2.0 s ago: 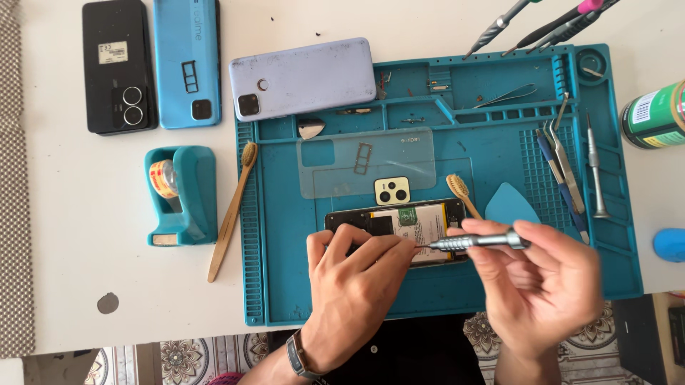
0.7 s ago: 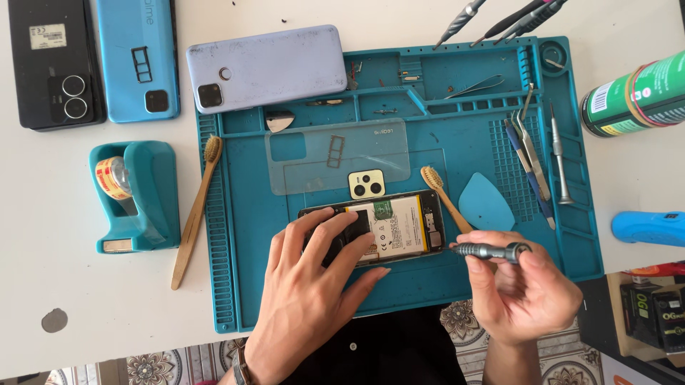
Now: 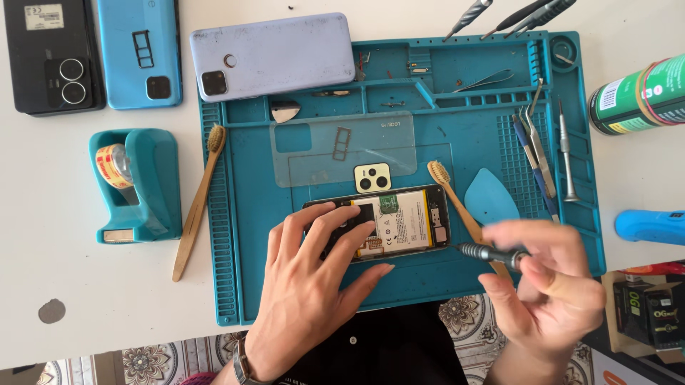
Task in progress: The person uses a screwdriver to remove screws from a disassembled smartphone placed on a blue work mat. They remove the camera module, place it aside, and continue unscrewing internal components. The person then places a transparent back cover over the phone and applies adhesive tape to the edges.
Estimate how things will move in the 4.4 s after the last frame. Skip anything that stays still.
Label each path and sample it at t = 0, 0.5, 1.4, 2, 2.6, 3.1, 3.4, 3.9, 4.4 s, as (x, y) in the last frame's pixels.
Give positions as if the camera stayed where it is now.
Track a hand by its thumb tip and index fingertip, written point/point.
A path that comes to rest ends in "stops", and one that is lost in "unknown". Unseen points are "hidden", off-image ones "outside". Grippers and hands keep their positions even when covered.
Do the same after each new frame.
dark metal precision screwdriver: (490, 253) (493, 245) (494, 249) (495, 248) (500, 241) (500, 235) (483, 215) (459, 198) (459, 199)
left hand: (385, 271)/(365, 225) (385, 272)/(364, 229) (387, 273)/(368, 229) (387, 275)/(367, 231) (388, 277)/(371, 233) (384, 276)/(370, 241) (383, 277)/(374, 241) (386, 276)/(377, 257) (383, 273)/(370, 247)
right hand: (481, 265)/(536, 256) (481, 250)/(537, 247) (484, 252)/(554, 242) (489, 249)/(557, 243) (493, 247)/(561, 241) (495, 244)/(563, 236) (489, 214)/(549, 210) (462, 192)/(504, 179) (468, 193)/(511, 180)

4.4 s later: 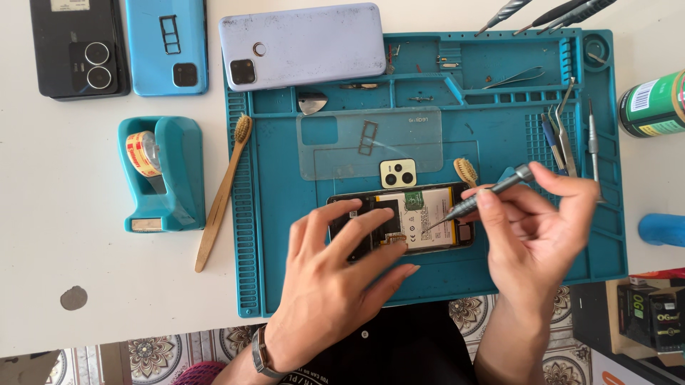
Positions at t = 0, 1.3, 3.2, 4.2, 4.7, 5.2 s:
dark metal precision screwdriver: (482, 197) (534, 209) (533, 205) (526, 214) (502, 229) (499, 236)
left hand: (406, 270)/(393, 243) (393, 252)/(367, 211) stops
right hand: (492, 192)/(537, 180) (535, 213)/(592, 214) (538, 210)/(590, 183) (523, 218)/(582, 208) (490, 236)/(543, 225) (482, 239)/(547, 231)

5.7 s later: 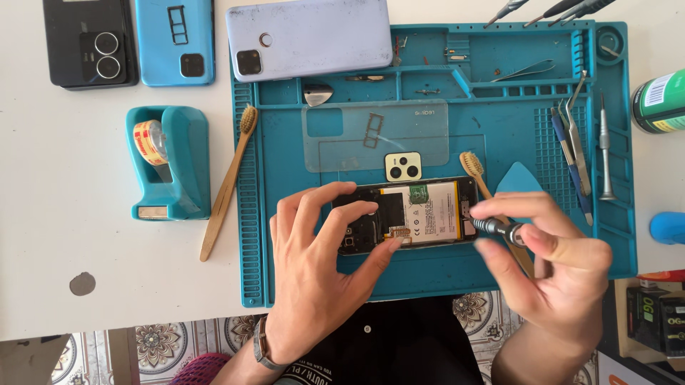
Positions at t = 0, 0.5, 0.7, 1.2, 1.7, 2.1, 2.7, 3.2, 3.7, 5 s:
dark metal precision screwdriver: (497, 228) (531, 203) (533, 159) (531, 157) stops
pale gold camera lens cover: (404, 167) (404, 167) (404, 167) (404, 167) (405, 171) (369, 229) (355, 243) stops
left hand: (392, 244)/(369, 206) (392, 249)/(369, 210) (379, 244)/(357, 211) (326, 242)/(319, 238) (315, 248)/(314, 249) (349, 279)/(320, 222) (349, 265)/(333, 221) (345, 264)/(324, 215) (342, 259)/(333, 223) (346, 261)/(335, 232)
right hand: (482, 242)/(538, 217) (514, 207)/(557, 175) (529, 174)/(556, 125) (465, 169)/(463, 132) (414, 167)/(419, 155) (383, 221)/(380, 209) (365, 241)/(363, 222) (371, 265)/(355, 223) (367, 258)/(353, 223) (383, 252)/(370, 221)

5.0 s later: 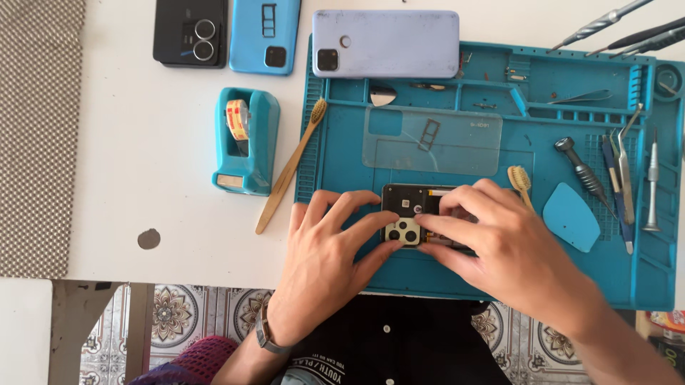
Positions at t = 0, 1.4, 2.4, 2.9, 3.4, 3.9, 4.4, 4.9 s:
transparent phone back cover: (432, 140) (442, 246) (461, 310) (421, 254) (434, 235) (387, 243) (423, 246) (422, 274)
left hand: (396, 249)/(390, 220) (378, 239)/(387, 240) (387, 286)/(391, 289) (338, 247)/(349, 256) (370, 261)/(379, 238) (416, 280)/(428, 258) (403, 275)/(416, 268) (405, 349)/(374, 198)
right hand: (429, 247)/(423, 215) (477, 231)/(490, 242) (503, 297)/(501, 303) (549, 267)/(532, 246) (526, 251)/(501, 252) (453, 296)/(449, 268) (500, 267)/(495, 269) (477, 277)/(498, 274)

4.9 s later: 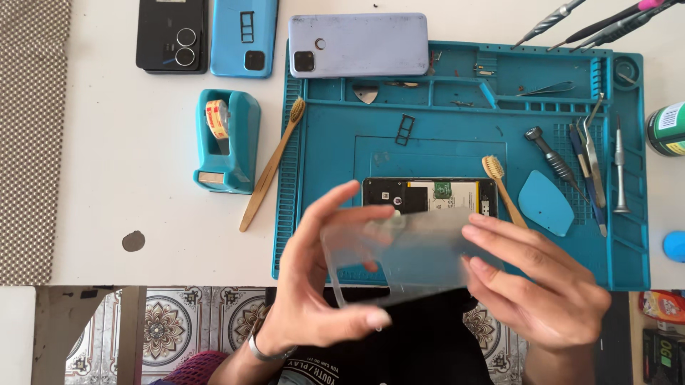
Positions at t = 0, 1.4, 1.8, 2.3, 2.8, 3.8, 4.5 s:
transparent phone back cover: (402, 257) (428, 202) (429, 200) (429, 199) (429, 199) (431, 200) (426, 209)
bamboo toothbrush: (516, 216) (516, 216) (496, 155) (501, 160) (516, 194) (524, 144) (535, 219)
left hand: (385, 325)/(354, 186) (384, 241)/(365, 161) (390, 241)/(368, 160) (392, 237)/(374, 166) (397, 227)/(391, 161) (405, 232)/(397, 166) (398, 244)/(392, 175)
right hand: (457, 259)/(475, 253) (463, 248)/(463, 182) (467, 248)/(465, 185) (470, 242)/(469, 185) (471, 239)/(473, 194) (471, 240)/(473, 207) (467, 244)/(469, 206)

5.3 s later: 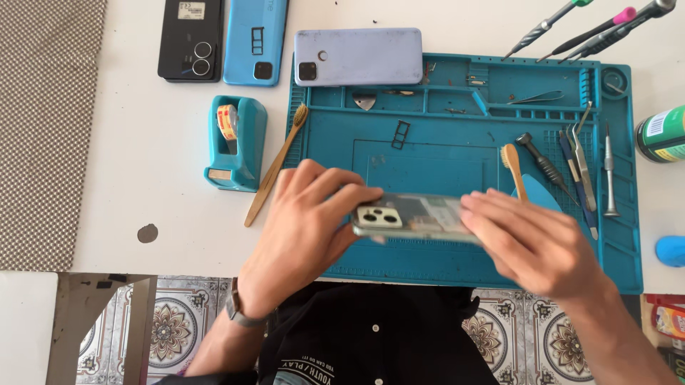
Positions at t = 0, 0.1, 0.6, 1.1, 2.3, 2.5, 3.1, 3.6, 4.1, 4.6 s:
opened smartphone with exposed battery: (420, 217) (407, 240) (325, 226) (364, 209) (410, 212) (415, 207) (415, 198) stops
pale gold camera lens cover: (379, 217) (368, 242) (277, 206) (335, 193) (368, 214) stops
transparent phone back cover: (420, 215) (407, 238) (324, 223) (365, 206) (410, 210) (415, 206) (415, 198) stops
left hand: (368, 236)/(370, 192) (377, 266)/(356, 196) (358, 232)/(324, 193) (392, 234)/(374, 186) (358, 232)/(362, 222) (352, 236)/(363, 224) (345, 246)/(361, 229) (366, 240)/(363, 198) (366, 231)/(360, 172) (357, 240)/(352, 172)
right hand: (474, 220)/(467, 210) (471, 240)/(465, 229) (375, 254)/(366, 232) (412, 236)/(412, 224) (455, 216)/(438, 214) (457, 221)/(439, 215) (455, 237)/(430, 217) (429, 224)/(431, 180) (419, 225)/(424, 177) (407, 212)/(411, 182)

